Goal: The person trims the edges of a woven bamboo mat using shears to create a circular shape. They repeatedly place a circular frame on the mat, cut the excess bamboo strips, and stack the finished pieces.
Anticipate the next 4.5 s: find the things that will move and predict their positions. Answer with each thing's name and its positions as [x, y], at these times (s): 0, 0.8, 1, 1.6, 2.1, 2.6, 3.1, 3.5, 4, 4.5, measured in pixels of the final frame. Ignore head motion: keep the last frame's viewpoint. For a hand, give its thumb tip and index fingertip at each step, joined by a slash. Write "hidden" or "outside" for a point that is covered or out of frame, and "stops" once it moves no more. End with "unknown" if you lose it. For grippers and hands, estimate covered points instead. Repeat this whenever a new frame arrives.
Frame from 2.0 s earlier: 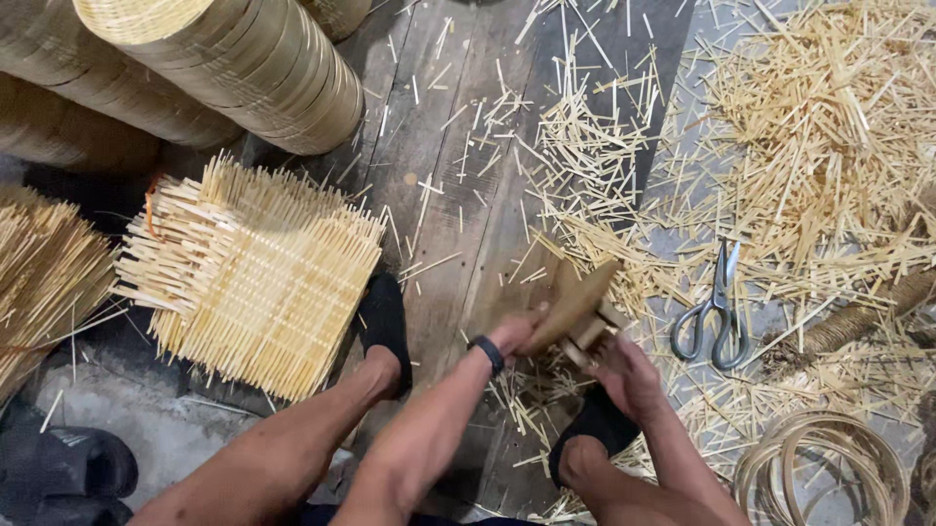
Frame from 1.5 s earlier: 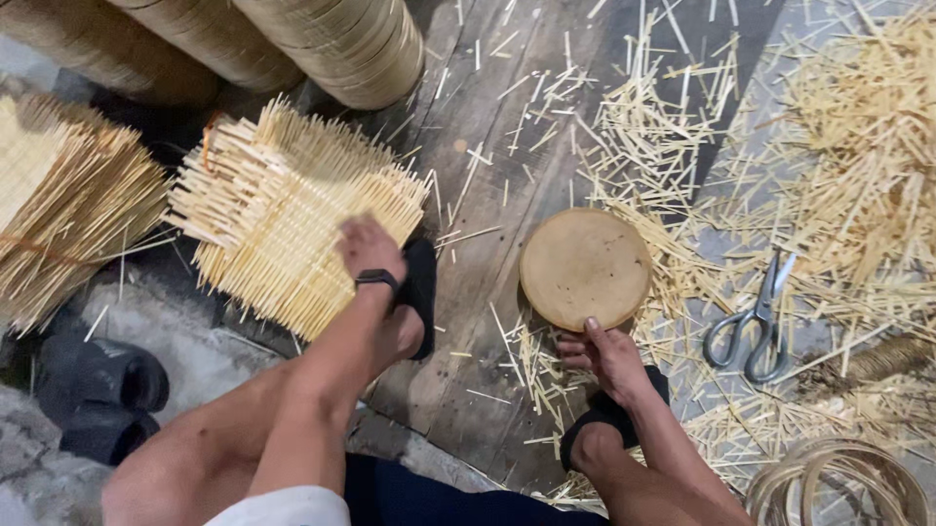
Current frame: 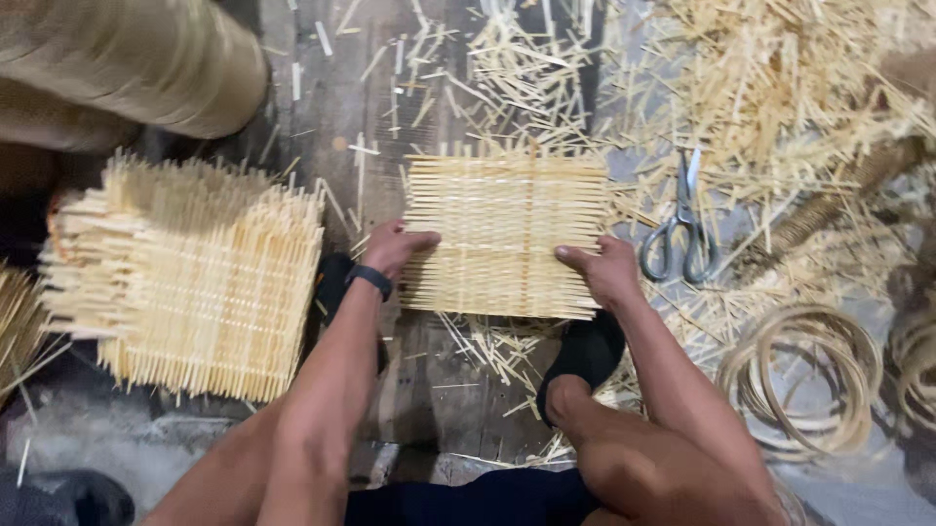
thin bamboo hoop: hidden [819, 393] [824, 397] [766, 328] [549, 251] [535, 229] [484, 232] [510, 261] [497, 234] [502, 241]
left hand: [435, 239]/[427, 229] [298, 347]/[296, 360] [316, 359]/[305, 366] [539, 319]/[548, 262] [449, 173]/[459, 210] [438, 181]/[452, 210] [390, 175]/[417, 184] [418, 205]/[412, 224] [424, 204]/[427, 205] [438, 235]/[430, 229]
right hand: [561, 253]/[570, 245] [782, 391]/[790, 391] [804, 395]/[811, 396] [919, 280]/[867, 289] [679, 184]/[646, 222] [659, 206]/[635, 215] [607, 216]/[567, 216] [596, 213]/[594, 249] [567, 232]/[575, 226] [572, 241]/[573, 227]

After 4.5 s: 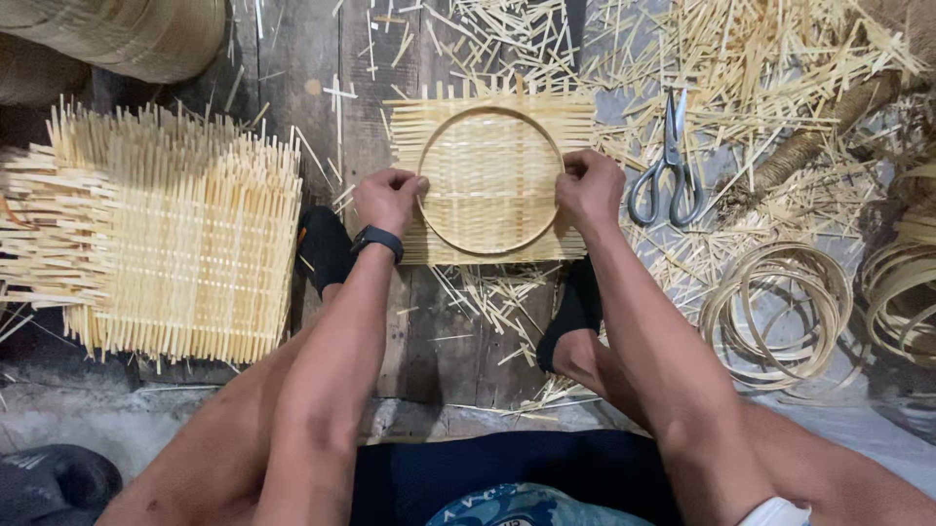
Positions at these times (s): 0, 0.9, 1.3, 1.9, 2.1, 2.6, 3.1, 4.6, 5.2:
round wooden mold with handle: hidden hidden hidden hidden hidden hidden [534, 185] [502, 191] [499, 189]
woven bamboo mat: [490, 178] [490, 178] [490, 178] [523, 156] [523, 148] [485, 177] [551, 123] [503, 178] [505, 188]
thin bamboo hoop: [490, 180] [489, 179] [497, 181] [515, 174] [507, 171] [475, 181] [527, 123] hidden hidden
metal shears: [668, 161] [668, 161] [668, 161] [668, 161] [668, 161] [668, 161] [668, 161] [585, 206] [586, 203]
left hand: [419, 178]/[409, 173] [424, 177]/[414, 169] [432, 181]/[419, 174] [494, 99]/[492, 94] [495, 93]/[494, 89] [456, 97]/[439, 117] [496, 175]/[500, 147] [516, 221]/[478, 159] [505, 226]/[481, 156]
right hand: [564, 174]/[563, 159] [559, 175]/[565, 166] [565, 174]/[570, 168] [471, 246]/[472, 186] [497, 188]/[488, 136] [504, 104]/[507, 128] [736, 159]/[754, 177] [569, 224]/[575, 249] [599, 225]/[614, 220]

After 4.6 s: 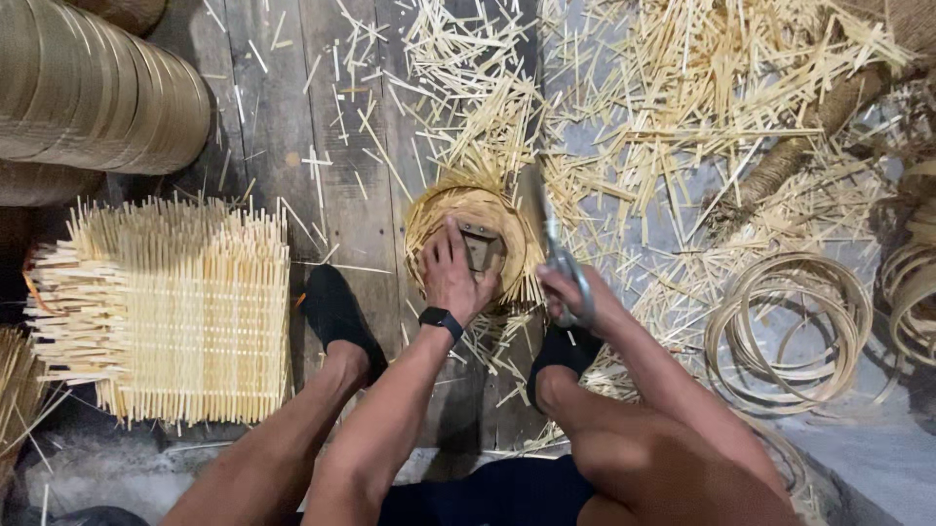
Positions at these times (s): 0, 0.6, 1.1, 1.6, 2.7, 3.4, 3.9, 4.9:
round wooden mold with handle: [474, 244] [470, 242] [481, 261] [479, 247] [474, 251] [469, 260] [475, 256] [471, 266]
woven bamboo mat: [471, 234] [472, 243] [476, 258] [477, 244] [471, 248] [470, 253] [476, 254] [472, 266]
metal shears: [556, 251] [564, 243] [534, 224] [546, 213] [539, 212] [547, 225] [540, 219] [556, 219]
left hand: [493, 270]/[447, 216] [483, 275]/[451, 213] [473, 293]/[477, 220] [503, 278]/[446, 220] [494, 291]/[474, 222] [458, 295]/[494, 244] [500, 283]/[441, 222] [466, 308]/[487, 237]
right hand: [542, 270]/[552, 293] [581, 262]/[597, 256] [561, 248]/[582, 221] [572, 238]/[593, 217] [576, 235]/[594, 210] [560, 241]/[584, 215] [569, 237]/[591, 205] [578, 235]/[596, 227]

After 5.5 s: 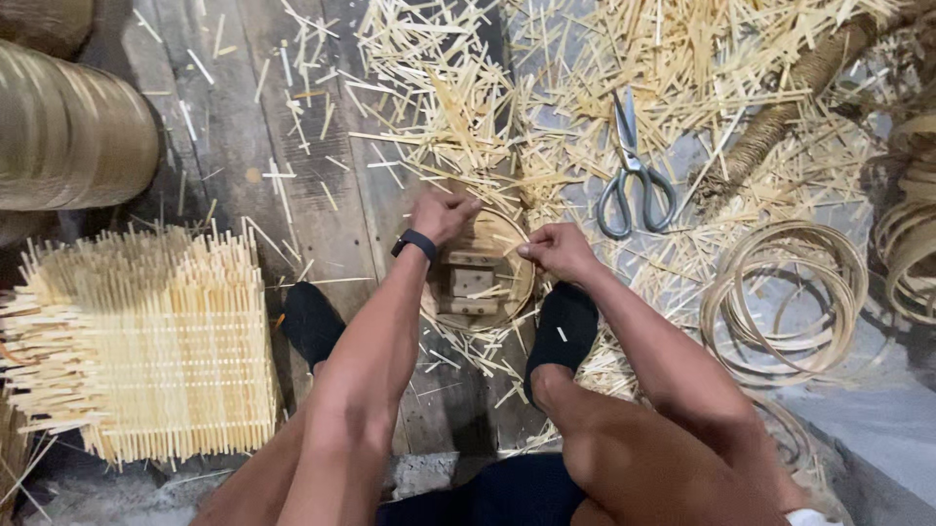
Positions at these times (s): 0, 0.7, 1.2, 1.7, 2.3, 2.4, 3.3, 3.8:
round wooden mold with handle: [474, 272] [470, 271] [459, 266] [460, 271] [466, 269] [482, 284] [443, 270] [419, 245]
woven bamboo mat: [474, 266] [471, 271] [460, 265] [460, 269] [452, 255] [429, 263] hidden hidden
thin bamboo hoop: [474, 266] [471, 271] [460, 265] [460, 269] [452, 255] [430, 266] hidden hidden
left hand: [475, 206]/[466, 203] [411, 263]/[408, 259] [418, 291]/[432, 283] [425, 297]/[437, 295] [411, 262]/[410, 243] [379, 249]/[385, 239] [415, 261]/[409, 254] [225, 354]/[170, 345]
right hand: [518, 250]/[527, 252] [523, 268]/[528, 271] [519, 281]/[520, 286] [511, 281]/[514, 288] [500, 281]/[500, 259] [517, 283]/[503, 264] [499, 253]/[468, 247] [483, 259]/[480, 252]

